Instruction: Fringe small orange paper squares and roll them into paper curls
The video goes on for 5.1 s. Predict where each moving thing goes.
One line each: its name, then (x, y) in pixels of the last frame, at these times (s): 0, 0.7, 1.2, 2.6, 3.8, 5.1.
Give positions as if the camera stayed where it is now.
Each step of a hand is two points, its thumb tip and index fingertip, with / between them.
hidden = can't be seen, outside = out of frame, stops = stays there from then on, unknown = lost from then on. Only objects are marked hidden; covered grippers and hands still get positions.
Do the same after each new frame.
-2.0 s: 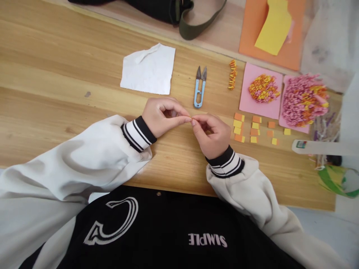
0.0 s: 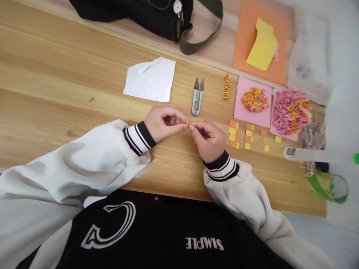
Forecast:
small orange paper square: (188, 126) (219, 123) (219, 129) (193, 129) (190, 125) (191, 125)
left hand: (190, 126)/(186, 125) (191, 129)/(189, 127) (188, 128)/(187, 130) (187, 120)/(186, 128) (190, 128)/(184, 125) (187, 126)/(188, 125)
right hand: (191, 127)/(188, 127) (214, 122)/(210, 128) (215, 133)/(215, 135) (199, 125)/(194, 131) (191, 123)/(192, 128) (190, 125)/(192, 130)

